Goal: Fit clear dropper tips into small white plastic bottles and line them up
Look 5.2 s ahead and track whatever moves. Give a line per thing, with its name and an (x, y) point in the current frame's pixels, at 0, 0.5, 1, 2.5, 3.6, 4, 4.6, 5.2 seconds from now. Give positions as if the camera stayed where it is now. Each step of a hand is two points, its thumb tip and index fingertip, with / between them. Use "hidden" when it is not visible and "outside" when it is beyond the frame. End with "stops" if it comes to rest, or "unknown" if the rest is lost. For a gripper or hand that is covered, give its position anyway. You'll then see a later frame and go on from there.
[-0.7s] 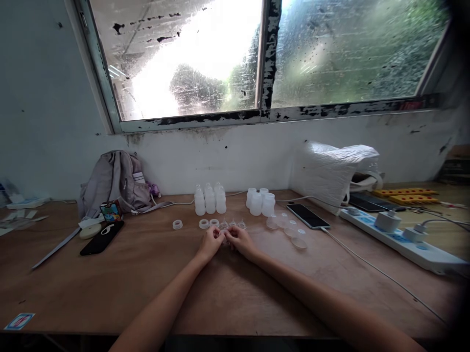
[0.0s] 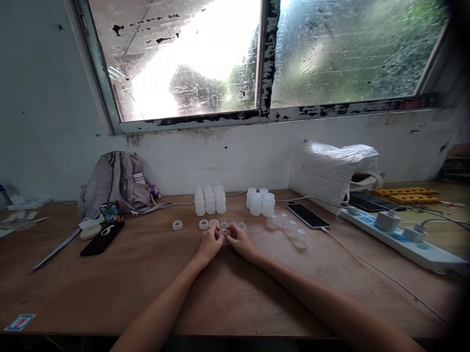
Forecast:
white plastic bottle: (256, 204) (256, 204) (256, 204) (256, 204) (254, 206) (239, 223) (231, 239) (231, 239)
clear dropper tip: (225, 232) (225, 232) (226, 230) (224, 234) (224, 229) (224, 227) (223, 225) (227, 223)
left hand: (222, 235)/(222, 232) (223, 234)/(223, 233) (222, 231)/(224, 227) (222, 241)/(226, 232) (225, 237)/(225, 232) (220, 226)/(220, 223) (227, 230)/(226, 223) (230, 229)/(229, 223)
right hand: (227, 236)/(225, 233) (226, 233)/(226, 234) (229, 227)/(225, 223) (225, 234)/(227, 236) (254, 201)/(254, 199) (241, 217)/(243, 210) (224, 247)/(223, 225) (226, 248)/(225, 227)

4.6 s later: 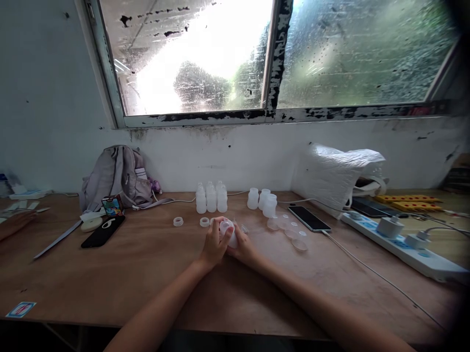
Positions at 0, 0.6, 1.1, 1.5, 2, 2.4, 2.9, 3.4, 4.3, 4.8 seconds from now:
white plastic bottle: (232, 238) (232, 238) (232, 236) (232, 236) (235, 246) (237, 243) (224, 231) (224, 235) (221, 244) (223, 245)
white screw collar ring: (225, 228) (228, 228) (230, 226) (231, 226) (235, 230) (237, 227) (234, 226) (233, 230) (235, 233) (236, 234)
clear dropper tip: (225, 223) (229, 221) (231, 218) (232, 219) (237, 224) (239, 222) (240, 224) (239, 228) stops
left hand: (230, 228)/(228, 222) (232, 228)/(231, 221) (229, 226)/(229, 219) (228, 226)/(230, 221) (232, 228)/(236, 221) (246, 248)/(240, 228) (229, 237)/(225, 222) (228, 243)/(227, 223) (228, 234)/(233, 230) (230, 239)/(233, 229)
right hand: (225, 245)/(225, 224) (226, 246)/(226, 225) (227, 245)/(227, 225) (227, 246)/(228, 223) (240, 231)/(233, 216) (241, 227)/(234, 220) (242, 224)/(236, 220) (242, 231)/(236, 225) (244, 234)/(237, 226) (244, 231)/(238, 231)

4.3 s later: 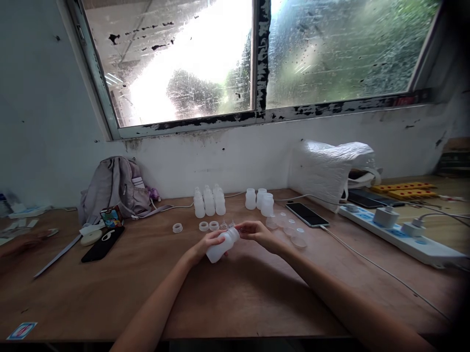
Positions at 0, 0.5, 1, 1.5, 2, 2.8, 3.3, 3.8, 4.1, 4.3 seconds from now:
white plastic bottle: (219, 248) (221, 249) (222, 249) (223, 251) (226, 242) (235, 258) (238, 250) (241, 255) (238, 246) (239, 256)
white screw collar ring: (232, 236) (234, 237) (234, 237) (236, 238) (235, 235) (245, 241) (241, 237) (243, 236) (241, 233) (243, 236)
left hand: (225, 238)/(231, 233) (228, 242)/(231, 232) (229, 244)/(231, 231) (230, 242)/(233, 242) (231, 250)/(230, 229) (242, 251)/(247, 253) (248, 254)/(242, 240) (250, 250)/(248, 243) (247, 250)/(237, 232) (247, 245)/(251, 249)
right hand: (240, 236)/(234, 229) (240, 234)/(235, 233) (241, 232)/(237, 234) (239, 229)/(242, 239) (240, 228)/(246, 239) (240, 228)/(231, 229) (236, 230)/(235, 231) (237, 226)/(234, 226) stops

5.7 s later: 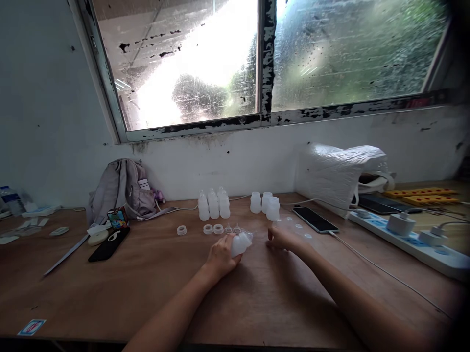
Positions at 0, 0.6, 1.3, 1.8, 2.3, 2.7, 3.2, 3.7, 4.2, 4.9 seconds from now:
white plastic bottle: (238, 246) (238, 246) (237, 246) (238, 245) (238, 244) (237, 245) (206, 224) (202, 229) (232, 248) (234, 246)
white screw collar ring: (246, 240) (246, 239) (246, 240) (245, 236) (245, 236) (245, 238) (207, 212) (200, 215) (236, 231) (241, 232)
clear dropper tip: (250, 236) (250, 236) (250, 236) (249, 231) (248, 231) (229, 219) (207, 205) (199, 207) (239, 223) (245, 226)
clear dome cap: hidden hidden (275, 223) (248, 224) (248, 219) (233, 228) (215, 240) (216, 240) (247, 223) (247, 225)
left hand: (241, 254)/(238, 237) (241, 255)/(238, 237) (241, 255)/(238, 237) (243, 256)/(238, 237) (248, 254)/(239, 235) (248, 253)/(242, 236) (213, 224)/(210, 219) (205, 221)/(205, 221) (237, 240)/(230, 231) (237, 240)/(236, 233)
right hand: (268, 241)/(270, 239) (266, 232)/(269, 232) (277, 224)/(275, 215) (253, 221)/(250, 216) (257, 217)/(253, 212) (245, 225)/(239, 231) (244, 228)/(241, 231) (220, 247)/(211, 236) (251, 220)/(248, 218) (248, 225)/(242, 221)

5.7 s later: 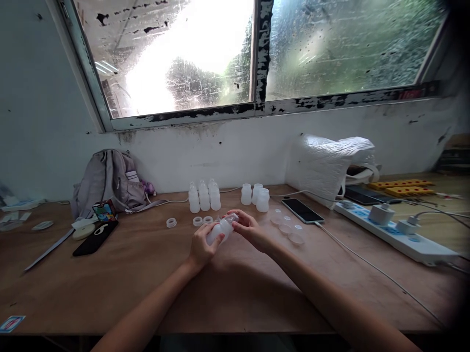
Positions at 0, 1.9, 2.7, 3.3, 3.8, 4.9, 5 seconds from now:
white plastic bottle: (217, 234) (224, 194) stops
white screw collar ring: (226, 226) (224, 185) stops
clear dropper tip: (231, 220) (223, 180) stops
clear dome cap: (232, 219) (223, 181) stops
white screw collar ring: (198, 221) (200, 227) (218, 233) (223, 238) (223, 235) (224, 240) (224, 240)
clear dropper tip: (234, 224) (234, 224) (230, 229) (228, 233) (226, 234) stops
left hand: (223, 234)/(222, 224) (202, 230)/(199, 228) (220, 239)/(223, 227) (230, 244)/(229, 230) (228, 241)/(228, 230) (223, 232)/(226, 234) (222, 232)/(225, 234)
right hand: (234, 222)/(229, 214) (225, 203)/(229, 193) (234, 228)/(235, 230) (231, 231)/(232, 231) (229, 233)/(227, 230) (227, 232)/(225, 234) (228, 233)/(225, 234)

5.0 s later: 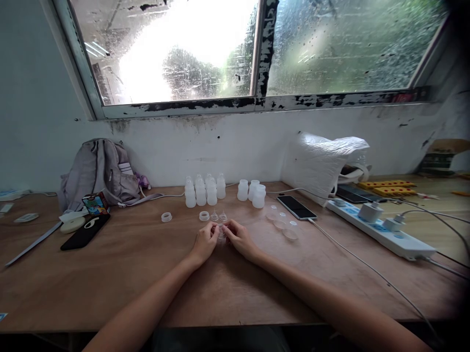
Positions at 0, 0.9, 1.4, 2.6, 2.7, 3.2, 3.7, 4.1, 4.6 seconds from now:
left hand: (219, 227)/(222, 229) (221, 234)/(219, 235) (220, 234)/(222, 226) (219, 235)/(219, 231) (219, 235)/(218, 231) (219, 233)/(219, 226) (219, 234)/(221, 229) (222, 234)/(226, 228) (224, 237)/(228, 232)

